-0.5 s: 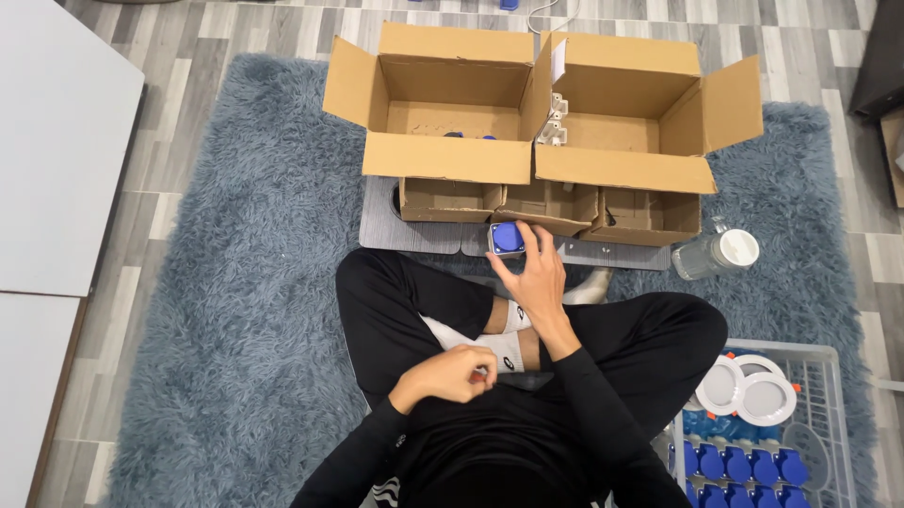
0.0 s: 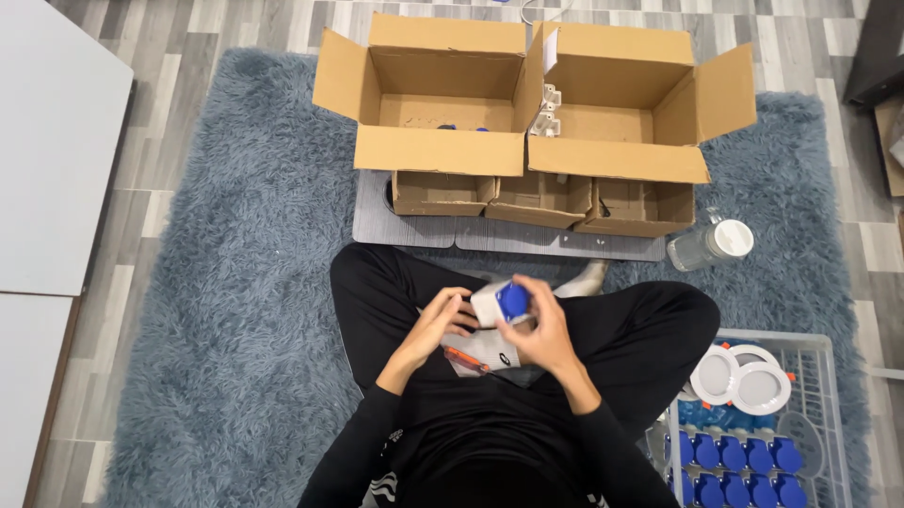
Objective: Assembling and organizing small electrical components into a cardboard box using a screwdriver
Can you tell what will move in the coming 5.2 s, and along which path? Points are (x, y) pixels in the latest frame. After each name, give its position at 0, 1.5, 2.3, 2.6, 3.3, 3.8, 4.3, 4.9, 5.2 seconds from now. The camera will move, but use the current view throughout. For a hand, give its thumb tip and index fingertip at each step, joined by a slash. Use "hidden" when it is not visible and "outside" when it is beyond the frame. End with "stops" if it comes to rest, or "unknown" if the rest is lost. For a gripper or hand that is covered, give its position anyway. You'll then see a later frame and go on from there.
white socket with blue cap: (501, 302) (498, 336) stops
left hand: (458, 298)/(470, 294) (500, 362)/(497, 313) (487, 333)/(494, 315) (496, 346)/(499, 313) (494, 332)/(499, 302) (499, 344)/(504, 313) (501, 347)/(504, 310) (488, 326)/(499, 318) (501, 340)/(502, 311)
right hand: (495, 322)/(514, 278) (510, 347)/(511, 312) (498, 354)/(509, 311) (517, 333)/(512, 311) (502, 352)/(511, 308) (510, 348)/(515, 308) (508, 348)/(516, 307) (500, 358)/(508, 317) (505, 349)/(508, 313)

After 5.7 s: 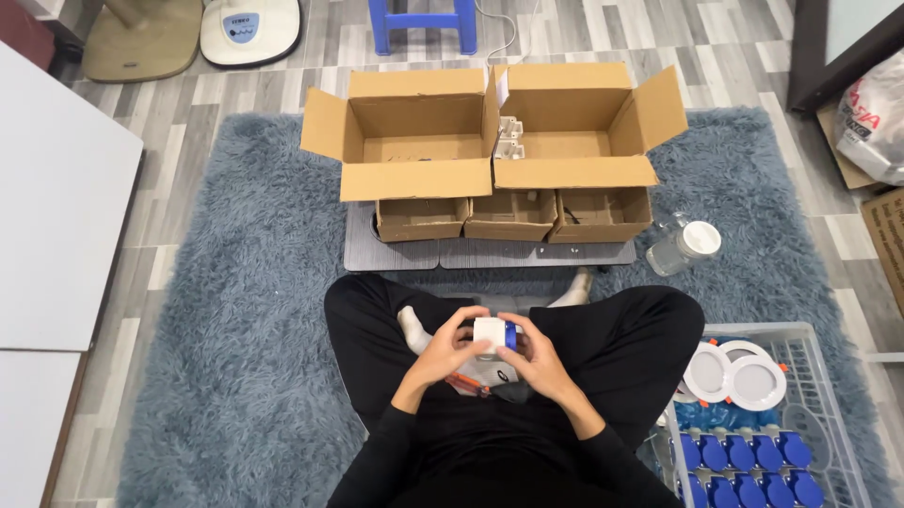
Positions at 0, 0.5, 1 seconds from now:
white socket with blue cap: (494, 334) (506, 345) (750, 390)
left hand: (492, 347)/(489, 313) (496, 352)/(496, 320) (458, 326)/(456, 308)
right hand: (499, 350)/(501, 316) (512, 354)/(511, 326) (749, 408)/(768, 380)

